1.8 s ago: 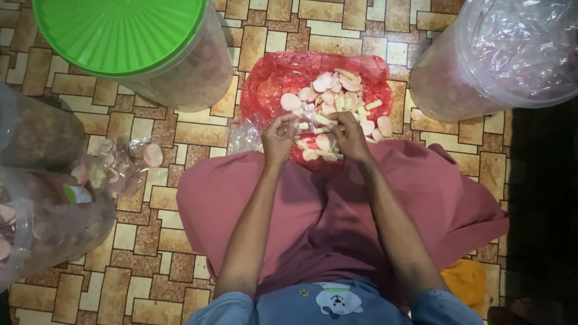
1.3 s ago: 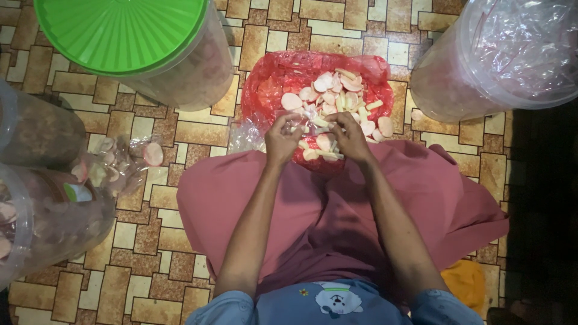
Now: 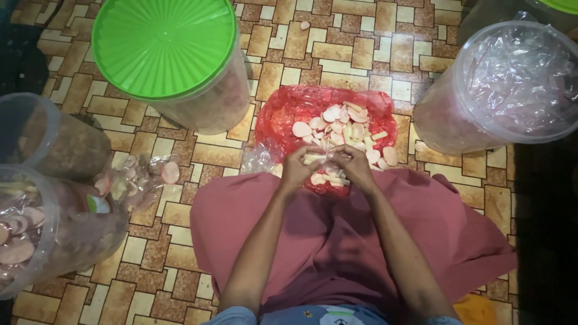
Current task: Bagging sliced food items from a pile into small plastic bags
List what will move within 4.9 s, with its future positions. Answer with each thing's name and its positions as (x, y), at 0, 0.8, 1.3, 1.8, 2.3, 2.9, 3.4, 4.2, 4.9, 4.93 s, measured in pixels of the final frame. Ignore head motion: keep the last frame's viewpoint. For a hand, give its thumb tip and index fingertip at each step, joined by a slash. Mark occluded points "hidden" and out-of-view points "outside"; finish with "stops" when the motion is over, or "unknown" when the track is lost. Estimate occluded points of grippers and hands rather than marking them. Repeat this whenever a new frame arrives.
small clear plastic bag: (322, 161) (323, 160) (321, 158) (319, 152) (320, 153) (316, 149) (317, 147) (321, 155) stops
pale yellow food stick: (316, 157) (316, 154) (313, 155) (309, 153) stops
pale yellow food stick: (335, 180) (335, 180) (335, 180) (335, 180) (335, 180) (332, 171) (330, 164) (329, 148) (332, 145) (333, 145)
left hand: (324, 162)/(320, 146) (321, 160)/(320, 148) (320, 156)/(322, 148) (313, 155)/(311, 137) (319, 156)/(317, 138) (311, 151)/(311, 143) (309, 151)/(310, 143) (314, 154)/(315, 146) stops
right hand: (327, 156)/(330, 149) (336, 151)/(337, 147) (330, 152)/(333, 146) (333, 150)/(336, 147) (334, 149)/(336, 145) (330, 161)/(331, 159) (329, 173)/(330, 165) (334, 151)/(331, 144) stops

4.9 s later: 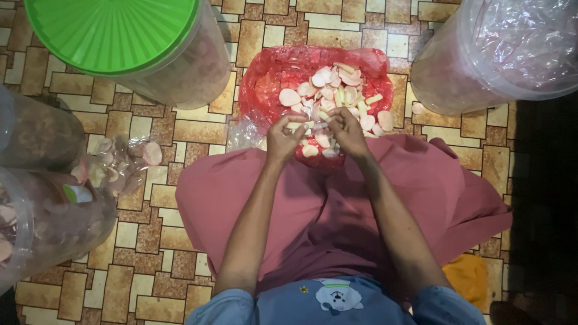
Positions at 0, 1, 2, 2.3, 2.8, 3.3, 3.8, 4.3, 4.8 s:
small clear plastic bag: (310, 124) (310, 123) (309, 129) (308, 129) (310, 134) stops
pale yellow food stick: (322, 115) (322, 118) (321, 125) (319, 124) (318, 127) (316, 129) stops
left hand: (305, 127)/(305, 117) (303, 126)/(304, 118) (310, 127)/(301, 107) (307, 127)/(298, 110) (315, 133)/(306, 117) (313, 136)/(310, 128) (311, 134)/(309, 125) stops
right hand: (328, 124)/(325, 115) (326, 122)/(319, 113) (323, 128)/(315, 119) (322, 129)/(314, 119) (320, 134)/(312, 123) (319, 135)/(314, 120) (318, 132)/(315, 122) (320, 133)/(317, 124) (318, 135)/(313, 127)

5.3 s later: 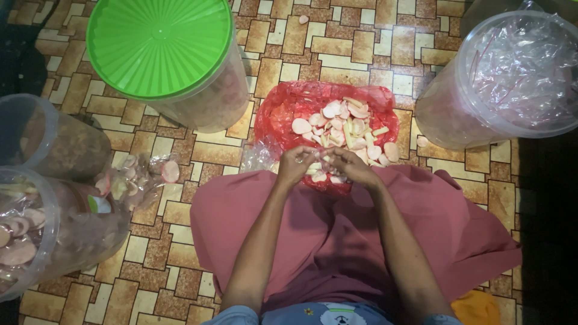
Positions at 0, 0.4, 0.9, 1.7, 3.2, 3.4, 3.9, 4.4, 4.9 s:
right hand: (328, 160)/(320, 153) (330, 161)/(325, 152) (331, 158)/(323, 149) (326, 162)/(322, 153) (326, 159)/(326, 152) (325, 161)/(327, 151) (328, 156)/(330, 146) (330, 153)/(327, 145) (326, 158)/(327, 153)

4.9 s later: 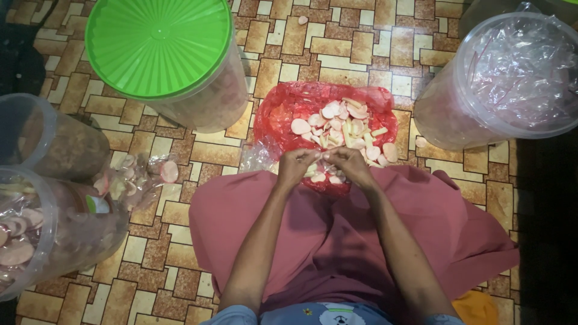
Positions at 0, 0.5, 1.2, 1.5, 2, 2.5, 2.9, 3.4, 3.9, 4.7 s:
left hand: (320, 155)/(318, 151) (318, 153)/(316, 149) (316, 153)/(314, 139) (320, 157)/(317, 144) (321, 160)/(321, 146) (314, 157)/(317, 157) (320, 159)/(320, 154) (319, 163)/(321, 160) stops

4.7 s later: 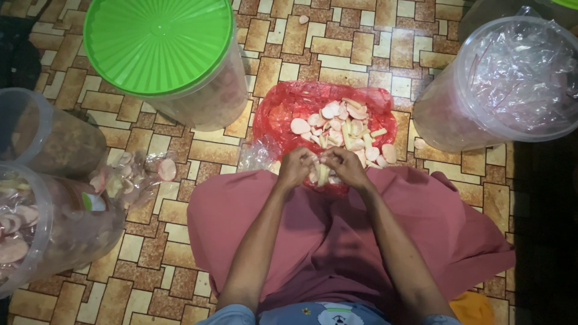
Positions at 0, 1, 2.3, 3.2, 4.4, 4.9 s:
right hand: (321, 162)/(321, 156) (325, 160)/(325, 156) (329, 159)/(326, 156) (335, 156)/(331, 154) (335, 157)/(332, 155) (331, 160)/(329, 149)

